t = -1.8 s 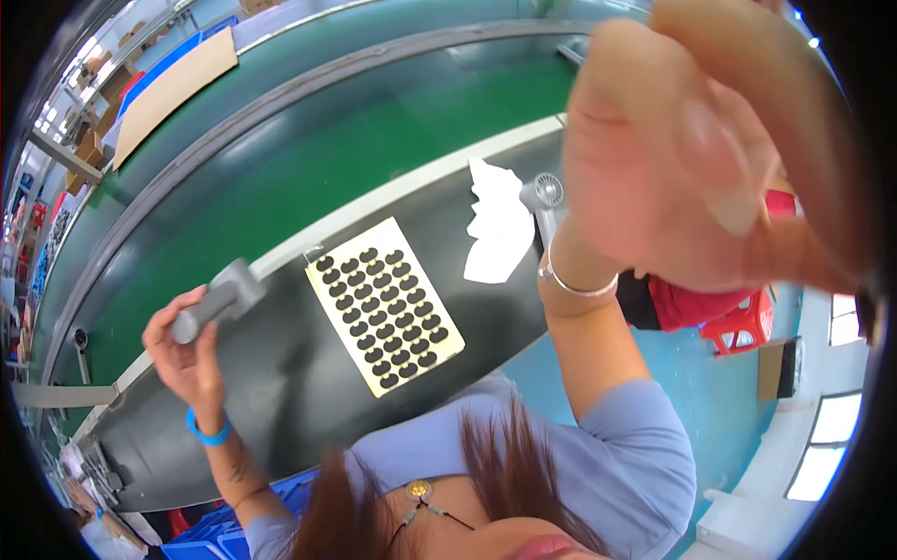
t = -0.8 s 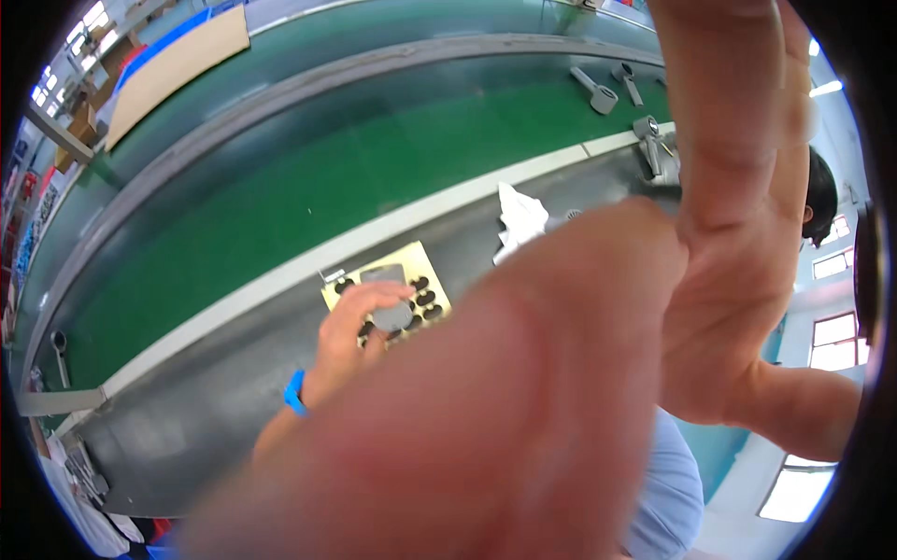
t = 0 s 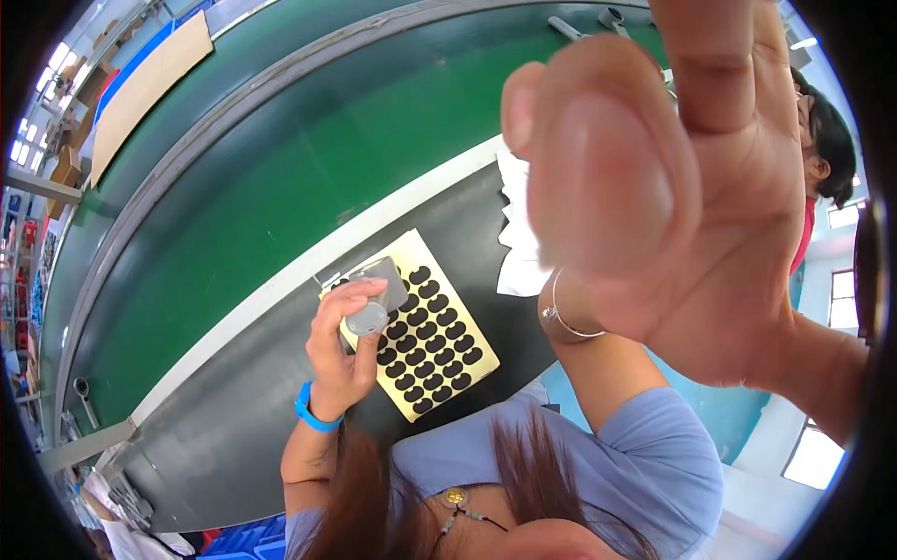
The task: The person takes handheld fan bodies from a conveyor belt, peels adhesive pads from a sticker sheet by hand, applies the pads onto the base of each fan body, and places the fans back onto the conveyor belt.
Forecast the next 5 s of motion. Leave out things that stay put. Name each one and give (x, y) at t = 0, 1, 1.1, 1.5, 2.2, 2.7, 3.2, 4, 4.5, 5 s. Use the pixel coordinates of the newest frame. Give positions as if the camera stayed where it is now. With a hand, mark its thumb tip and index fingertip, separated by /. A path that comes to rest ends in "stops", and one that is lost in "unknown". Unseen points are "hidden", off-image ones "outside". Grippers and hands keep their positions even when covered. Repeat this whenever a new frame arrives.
gray handheld fan body: (374, 298) (331, 375) (323, 376) (311, 382) (314, 387) (314, 386) (309, 387) (318, 381) (320, 385) (317, 395)
black oval adhesive pad: hidden (433, 317) (438, 318) (424, 325) (415, 357) (413, 353) (412, 353) (417, 352) (421, 353) (399, 357)
left hand: (378, 320)/(363, 300) (402, 325)/(376, 302) (393, 325)/(357, 305) (381, 351)/(349, 313) (414, 376)/(395, 333) (407, 371)/(399, 331) (405, 368)/(399, 334) (409, 365)/(403, 336) (411, 365)/(404, 338) (389, 369)/(382, 342)
right hand: (682, 266)/outside (446, 316)/(449, 299) (451, 319)/(455, 301) (443, 324)/(444, 314) (430, 348)/(436, 312) (433, 345)/(439, 308) (431, 342)/(439, 307) (432, 341)/(438, 305) (437, 339)/(439, 298) (437, 329)/(410, 275)

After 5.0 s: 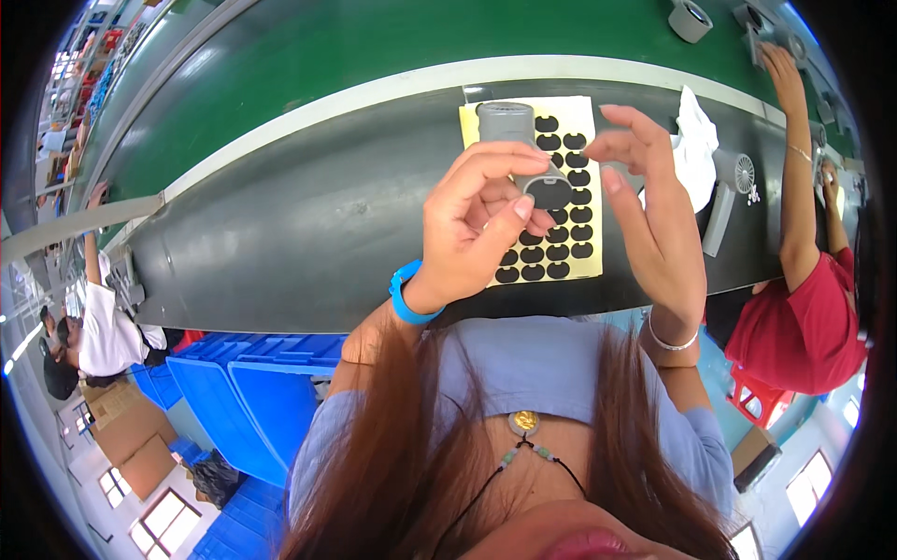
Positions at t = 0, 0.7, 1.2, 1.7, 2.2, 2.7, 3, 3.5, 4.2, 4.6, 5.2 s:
gray handheld fan body: (513, 140) (458, 138) (470, 111) outside outside stops
gray handheld fan body: (727, 192) (727, 192) (727, 192) (727, 192) (727, 192) (727, 192) (727, 192) (727, 192) (710, 177) (504, 137) (508, 154)
black oval adhesive pad: (548, 193) (521, 192) (527, 194) hidden hidden hidden hidden hidden hidden hidden hidden
black oval adhesive pad: hidden hidden hidden (483, 112) (483, 112) (569, 146) (617, 171) (682, 213) (819, 213) (748, 216) (532, 236)
left hand: (525, 202)/(540, 165) (505, 177)/(503, 165) (504, 186)/(510, 157) (509, 184)/(520, 160) (514, 188)/(493, 133) (530, 185)/(486, 117) (531, 182)/(488, 112) (504, 185)/(475, 127) (521, 188)/(513, 130) (515, 174)/(526, 129) (528, 221)/(542, 168)
right hand: (595, 188)/(604, 114) (536, 190)/(501, 144) (541, 182)/(501, 136) outside (524, 118)/(523, 105) (504, 116)/(508, 106) (512, 103)/(510, 94) (683, 214)/(686, 208) (710, 170)/(797, 194) (608, 181)/(634, 160) (572, 220)/(611, 175)

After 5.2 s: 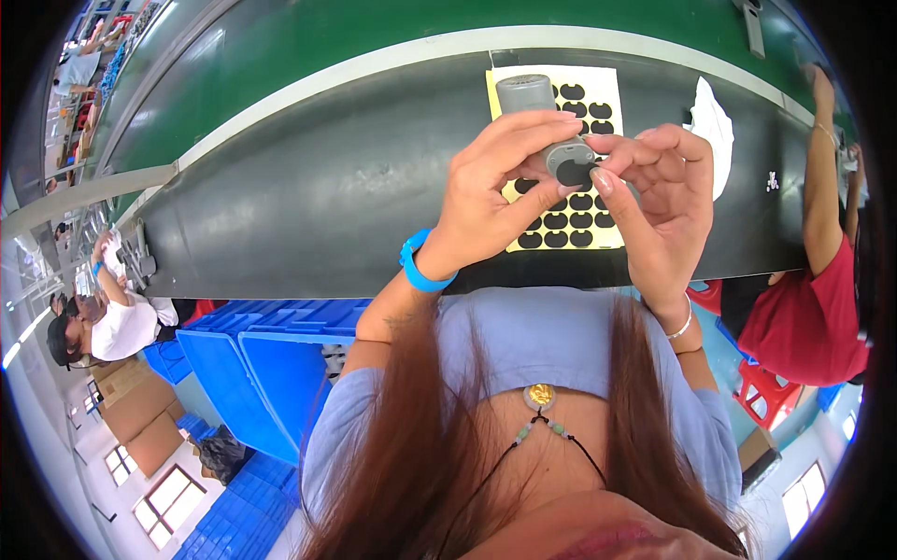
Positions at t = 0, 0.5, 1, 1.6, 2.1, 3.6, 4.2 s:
gray handheld fan body: (537, 115) (543, 111) (545, 111) (546, 108) (549, 107) (551, 86) outside
black oval adhesive pad: (573, 172) (584, 167) (585, 165) (588, 163) (591, 162) (568, 144) hidden
left hand: (557, 180)/(572, 126) (571, 190)/(581, 132) (572, 189)/(582, 132) (571, 186)/(581, 130) (570, 185)/(582, 130) (553, 155)/(566, 108) outside
right hand: (602, 178)/(641, 135) (608, 177)/(648, 140) (607, 175)/(648, 141) (608, 175)/(646, 137) (607, 172)/(644, 135) (649, 136)/(709, 99) (617, 124)/(618, 109)

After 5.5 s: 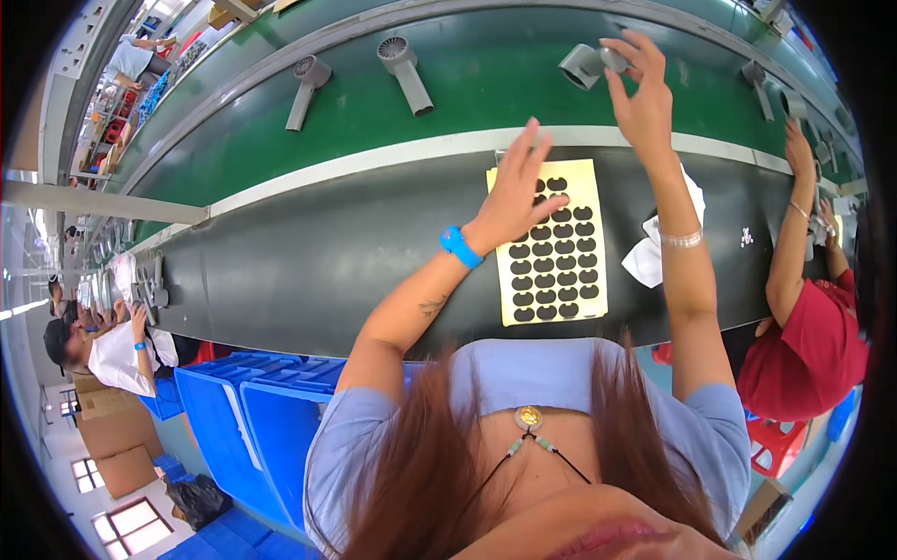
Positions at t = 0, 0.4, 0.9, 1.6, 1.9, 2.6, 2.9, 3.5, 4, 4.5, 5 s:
gray handheld fan body: (591, 64) (538, 198) (534, 202) (539, 203) (540, 202) (543, 203) (545, 204) (536, 204) (523, 201) (565, 33) (523, 42)
black oval adhesive pad: hidden (572, 153) (560, 236) (558, 233) (558, 234) (560, 236) (559, 241) (555, 237) (554, 223) hidden hidden
left hand: (567, 206)/(554, 141) (554, 197)/(551, 174) (546, 189)/(540, 181) (546, 189)/(540, 182) (546, 190)/(540, 183) (546, 192)/(541, 185) (546, 193)/(541, 186) (545, 191)/(540, 185) (544, 193)/(548, 183) (557, 209)/(546, 153) (559, 214)/(556, 170)
right hand: (617, 67)/(636, 36) (571, 226)/(586, 177) (584, 242)/(598, 205) (581, 235)/(602, 198) unknown

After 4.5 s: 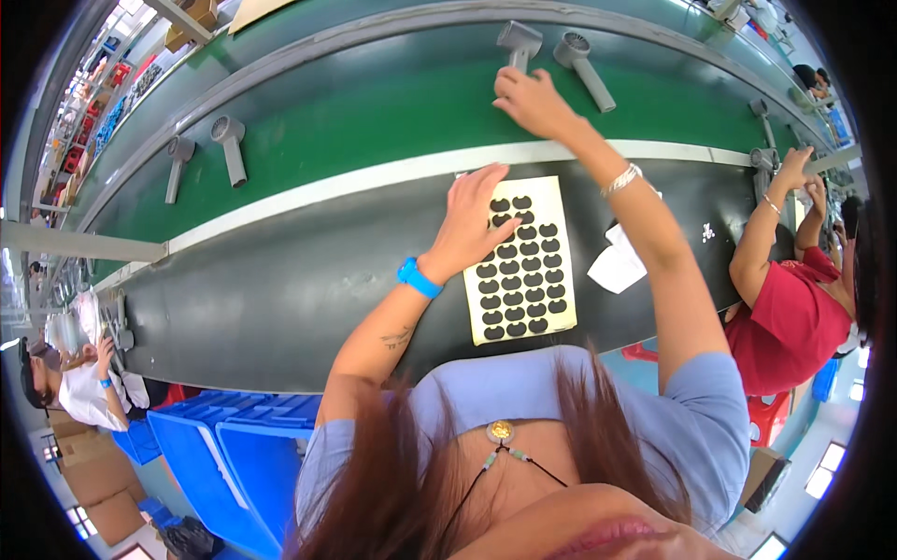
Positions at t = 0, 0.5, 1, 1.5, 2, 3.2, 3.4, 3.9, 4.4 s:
gray handheld fan body: (519, 49) (478, 61) stops
gray handheld fan body: (583, 67) (583, 67) (583, 67) (539, 58) (494, 218) (518, 223) (521, 216) (539, 214) (520, 203)
black oval adhesive pad: (521, 203) (519, 196) (529, 182) (522, 172) (507, 152) (541, 247) (543, 243) (557, 239) (541, 229)
left hand: (515, 223)/(501, 169) (517, 227)/(512, 184) (512, 229)/(504, 188) (518, 228)/(510, 187) (529, 223)/(520, 173) (515, 256)/(544, 225) (514, 258)/(543, 223) (540, 274)/(551, 226) (534, 267)/(543, 223)
right hand: (500, 105)/(503, 93) (534, 192)/(536, 188) (542, 174)/(542, 173) (559, 81)/(585, 50) (537, 208)/(544, 145) (570, 255)/(589, 212) (571, 255)/(589, 213) (576, 252)/(592, 209) (567, 246)/(583, 204)

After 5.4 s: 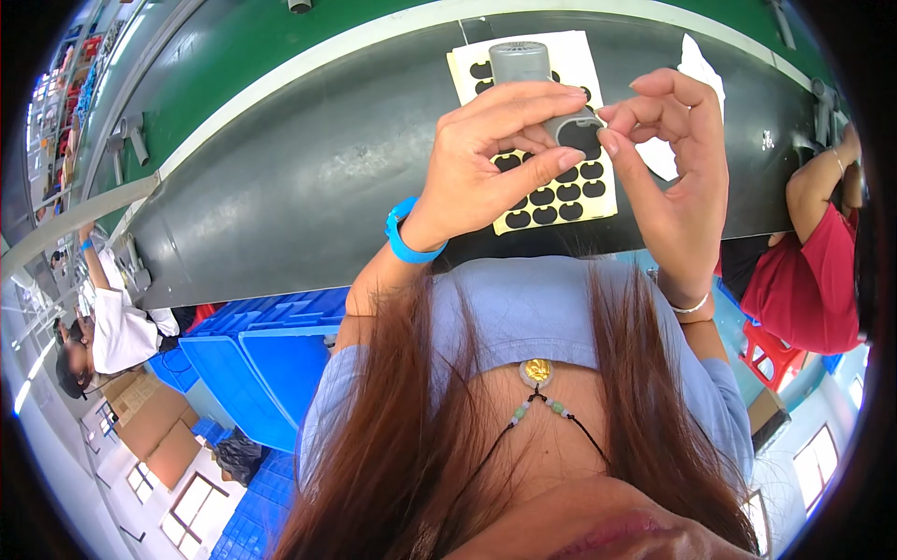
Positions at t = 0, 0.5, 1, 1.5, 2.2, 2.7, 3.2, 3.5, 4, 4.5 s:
gray handheld fan body: (533, 84) (516, 69) (320, 65) outside outside outside outside outside outside hidden
gray handheld fan body: hidden hidden hidden hidden hidden hidden outside (561, 24) (506, 60) (527, 75)
black oval adhesive pad: (579, 137) (569, 122) (515, 100) hidden hidden hidden hidden hidden hidden hidden
black oval adhesive pad: (519, 67) (519, 67) (519, 67) (519, 67) (505, 58) (538, 23) outside outside (572, 46) (563, 96)
left hand: (561, 157)/(578, 103) (562, 144)/(569, 94) (507, 84)/(505, 69) (496, 97)/(480, 50) (514, 117)/(490, 61) (512, 116)/(486, 59) (514, 120)/(488, 63) (548, 109)/(507, 40) (515, 92)/(518, 34) (534, 106)/(552, 67)
right hand: (613, 137)/(641, 80) (617, 115)/(640, 63) (517, 105)/(496, 59) outside (522, 65)/(525, 56) outside unknown

